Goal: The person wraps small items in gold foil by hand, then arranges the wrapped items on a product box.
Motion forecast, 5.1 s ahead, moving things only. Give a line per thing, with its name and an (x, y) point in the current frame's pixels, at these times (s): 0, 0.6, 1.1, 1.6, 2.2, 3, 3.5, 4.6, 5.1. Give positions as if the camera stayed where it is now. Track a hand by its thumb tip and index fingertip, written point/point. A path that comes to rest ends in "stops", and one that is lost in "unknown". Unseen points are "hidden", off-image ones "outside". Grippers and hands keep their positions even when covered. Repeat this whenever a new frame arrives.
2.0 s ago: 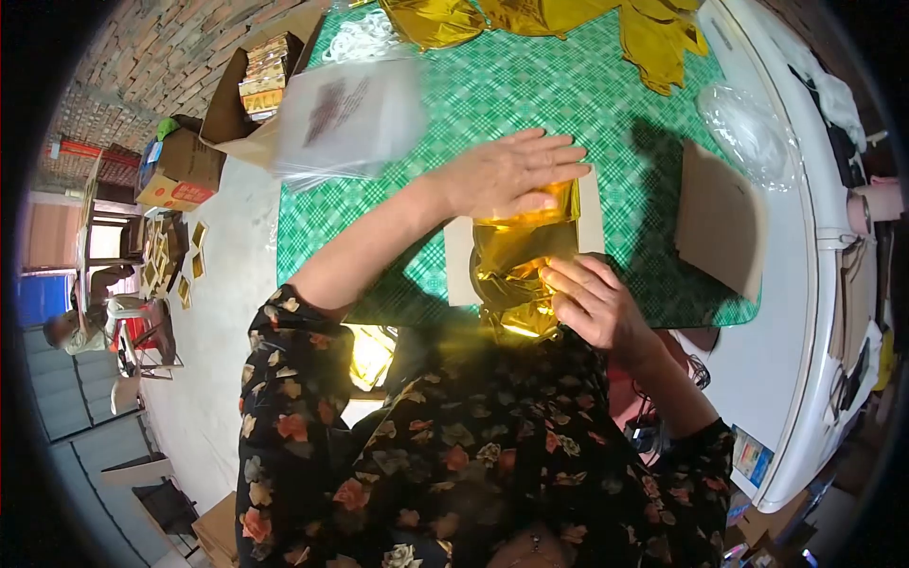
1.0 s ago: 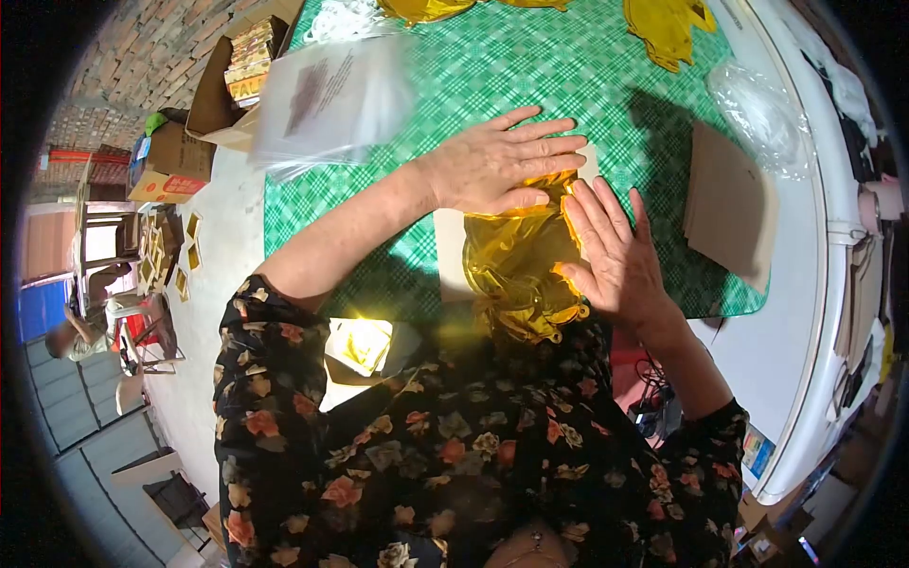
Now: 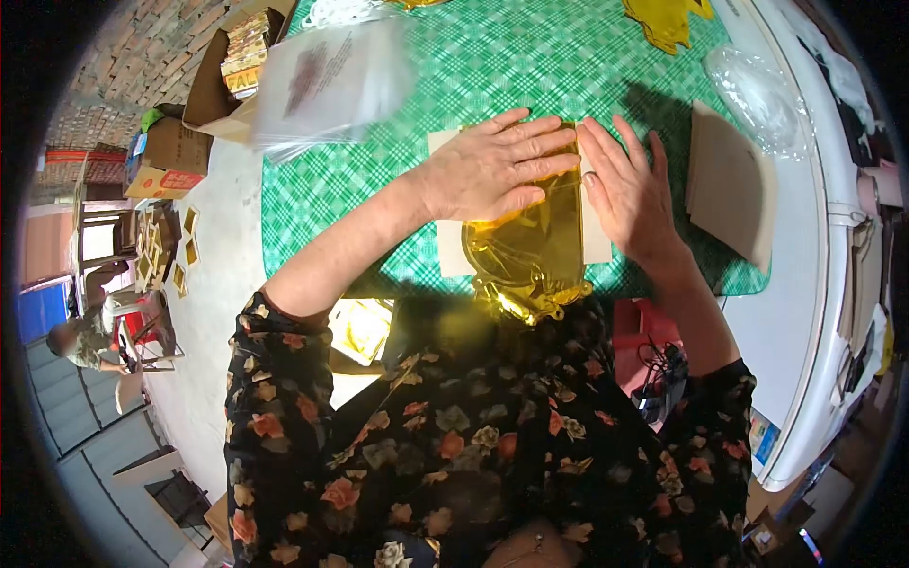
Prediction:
gold foil balloon bundle: (523, 217) (524, 224) (525, 226) (524, 232) (524, 227) (529, 232) (534, 228) (537, 240) (537, 262)
printed FALL product card: (520, 199) (518, 200) (520, 203) (520, 203) (520, 203) (526, 211) (577, 279) (609, 89) (546, 116)
left hand: (541, 199)/(576, 157) (536, 221)/(574, 186) (536, 221)/(573, 186) (537, 225)/(573, 192) (534, 222)/(573, 190) (537, 230)/(581, 200) (546, 236)/(587, 206) (549, 242)/(585, 199) (453, 150)/(458, 105)
right hand: (590, 179)/(584, 132) (590, 177)/(584, 131) (602, 261)/(598, 213) (571, 284)/(567, 223) (584, 310)/(594, 261) (589, 298)/(594, 280) (625, 354)/(626, 347) (715, 64)/(712, 57) (617, 55)/(613, 52)

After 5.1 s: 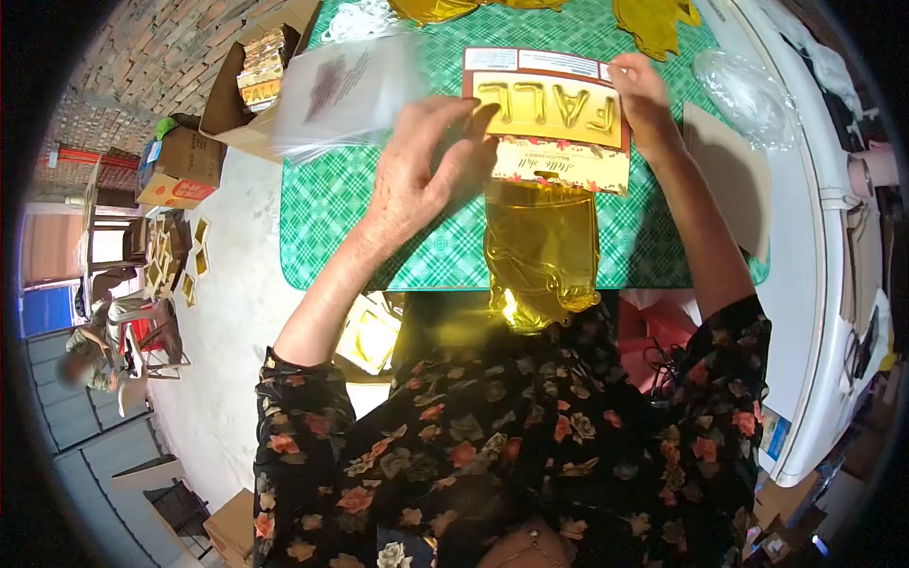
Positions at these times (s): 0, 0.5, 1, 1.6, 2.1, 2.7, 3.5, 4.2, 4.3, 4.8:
printed FALL product card: (547, 121) (536, 140) (537, 138) (538, 137) (537, 136) (538, 137) (537, 137) (533, 145) (533, 145) (533, 154)
left hand: (464, 147)/(468, 106) (494, 190)/(514, 167) (496, 201)/(516, 173) (497, 201)/(518, 173) (502, 202)/(523, 171) (510, 213)/(532, 185) (513, 212)/(532, 183) (541, 212)/(571, 182) (541, 212)/(572, 182) (538, 217)/(573, 191)
right hand: (610, 63)/(606, 61) (615, 171)/(622, 164) (585, 241)/(604, 232) (585, 238)/(600, 240) (587, 236)/(601, 238) (589, 237)/(602, 234) (594, 233)/(607, 215) (596, 233)/(606, 214) (595, 233)/(606, 214) (604, 234)/(607, 222)

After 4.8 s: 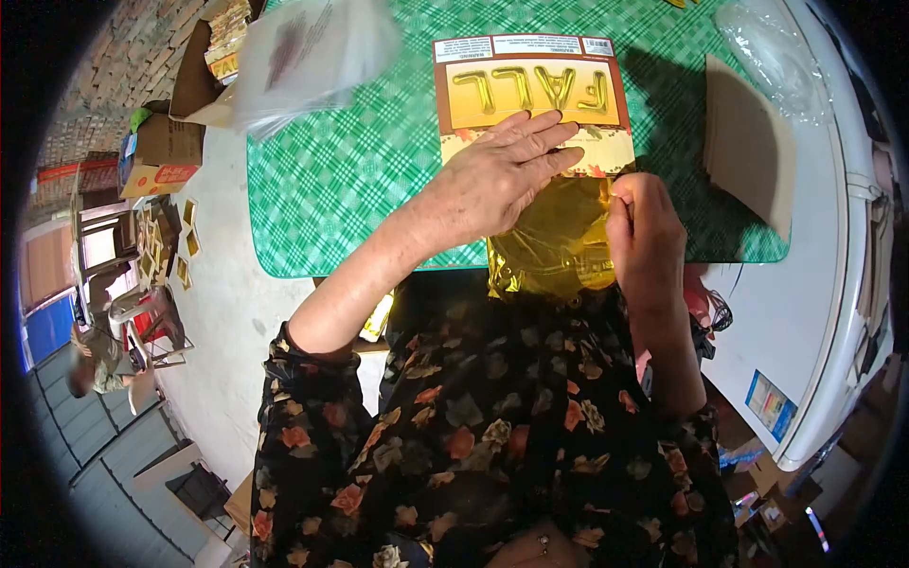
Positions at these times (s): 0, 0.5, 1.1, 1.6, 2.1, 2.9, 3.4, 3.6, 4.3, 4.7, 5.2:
gold foil balloon bundle: (551, 231) (548, 234) (565, 173) (564, 125) (553, 243) (559, 242) (544, 139) (542, 144) (539, 144) (536, 141) (547, 142)
left hand: (541, 181)/(583, 152) (537, 181)/(580, 151) (517, 113)/(556, 111) (531, 147)/(525, 112) (526, 228)/(560, 128) (509, 172)/(543, 130) (491, 165)/(462, 78) (514, 162)/(477, 89) (504, 110)/(485, 96) (576, 261)/(580, 169) (578, 262)/(582, 164)
right hand: (619, 203)/(623, 190) (599, 265)/(579, 241) (604, 179)/(602, 166) (584, 145)/(588, 126) (602, 241)/(596, 217) (611, 212)/(611, 182) (603, 158)/(617, 155) (596, 146)/(614, 150) (599, 141)/(608, 137) (596, 142)/(609, 131) (616, 135)/(617, 125)

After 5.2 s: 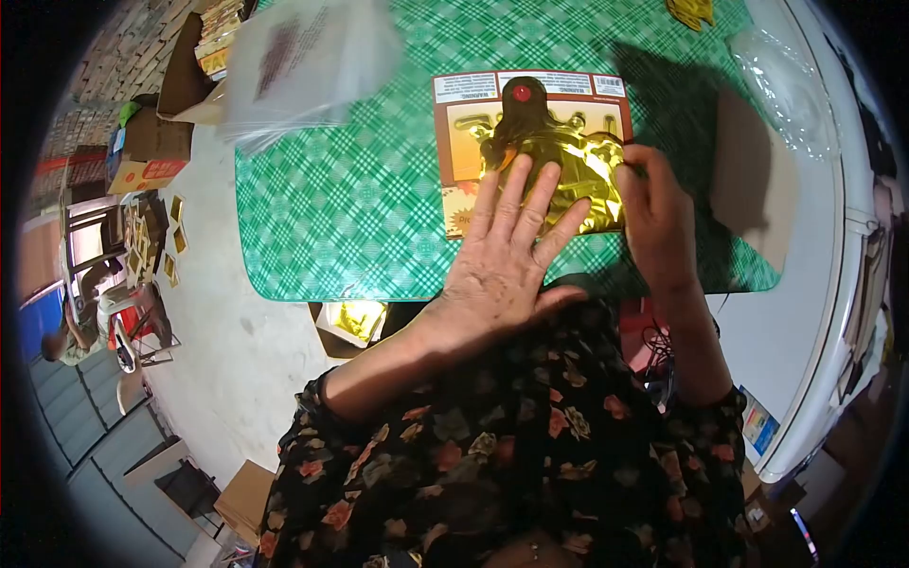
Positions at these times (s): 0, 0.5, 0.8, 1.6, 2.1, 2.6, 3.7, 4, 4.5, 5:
gold foil balloon bundle: (554, 173) (546, 167) (546, 167) (537, 164) (540, 160) (536, 160) (542, 163) (540, 166) (545, 167) (551, 165)
left hand: (577, 296)/(588, 200) (578, 291)/(579, 199) (584, 283)/(566, 184) (583, 278)/(568, 197) (581, 277)/(568, 199) (580, 276)/(565, 201) (580, 274)/(570, 194) stops
right hand: (625, 171)/(626, 159) (570, 275)/(602, 200) (568, 272)/(600, 198) (553, 153)/(555, 124) (553, 162)/(555, 129) (553, 152)/(534, 93) (550, 152)/(548, 108) (523, 120)/(518, 102) (527, 110)/(527, 91) (559, 113)/(558, 87)

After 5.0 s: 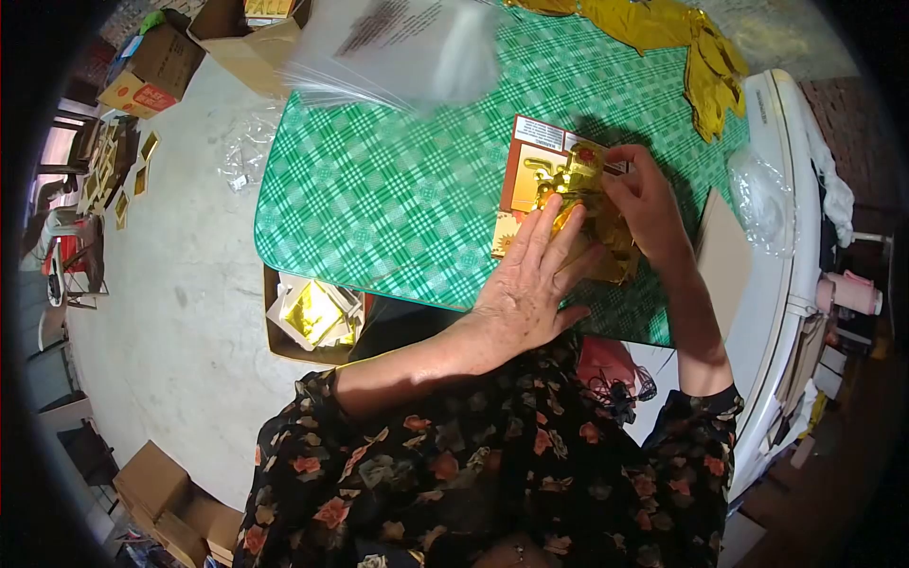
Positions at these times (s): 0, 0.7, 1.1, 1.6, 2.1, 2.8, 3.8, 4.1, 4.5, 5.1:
right hand: (604, 182)/(606, 161) (601, 201)/(601, 177) (595, 210)/(596, 170) (596, 216)/(600, 173) (591, 201)/(587, 170) (573, 162)/(574, 160) (594, 179)/(600, 199) (592, 198)/(604, 199) (585, 191)/(586, 181) (572, 273)/(600, 208)

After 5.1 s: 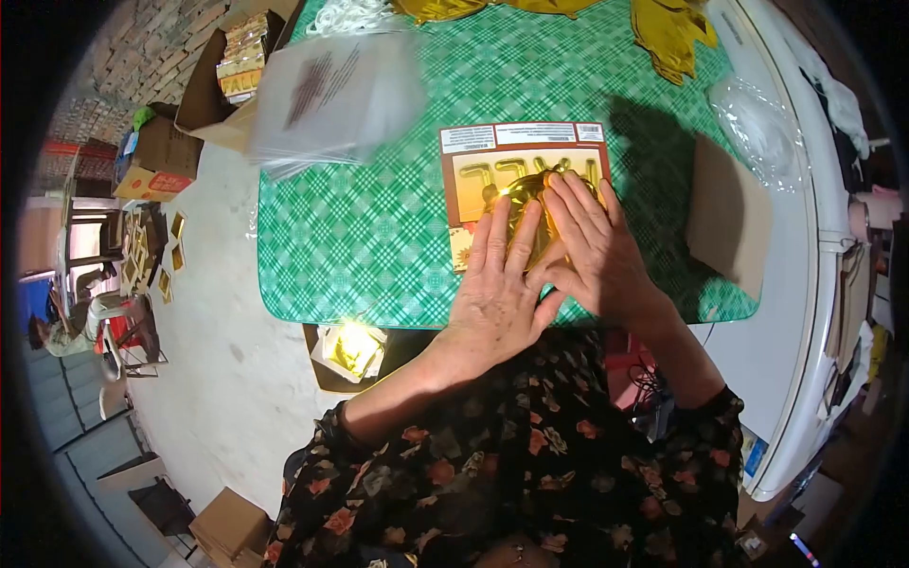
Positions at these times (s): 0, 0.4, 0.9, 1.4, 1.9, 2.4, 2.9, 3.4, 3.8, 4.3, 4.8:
gold foil balloon bundle: (543, 220) (553, 220) (563, 213) (563, 217) (550, 262) (546, 263) (545, 260) (552, 263) (539, 262) (540, 271) (538, 313)
printed FALL product card: (527, 195) (535, 196) (535, 187) (540, 190) (533, 229) (564, 176) (600, 138) stops
left hand: (563, 296)/(558, 242) (562, 273)/(573, 196) (583, 256)/(581, 176) (582, 257)/(574, 179) (572, 304)/(581, 224) (575, 308)/(580, 224) (572, 307)/(578, 224) (560, 287)/(572, 208) (488, 320)/(460, 231) (488, 331)/(474, 300) (475, 335)/(495, 285)
right hand: (543, 270)/(553, 195) (539, 266)/(547, 199) (551, 255)/(564, 189) (605, 156)/(610, 116) (595, 165)/(606, 165) (621, 111)/(628, 121) (692, 82)/(693, 65) (583, 306)/(619, 263) (573, 315)/(604, 280) (586, 327)/(603, 296) (578, 334)/(589, 310)

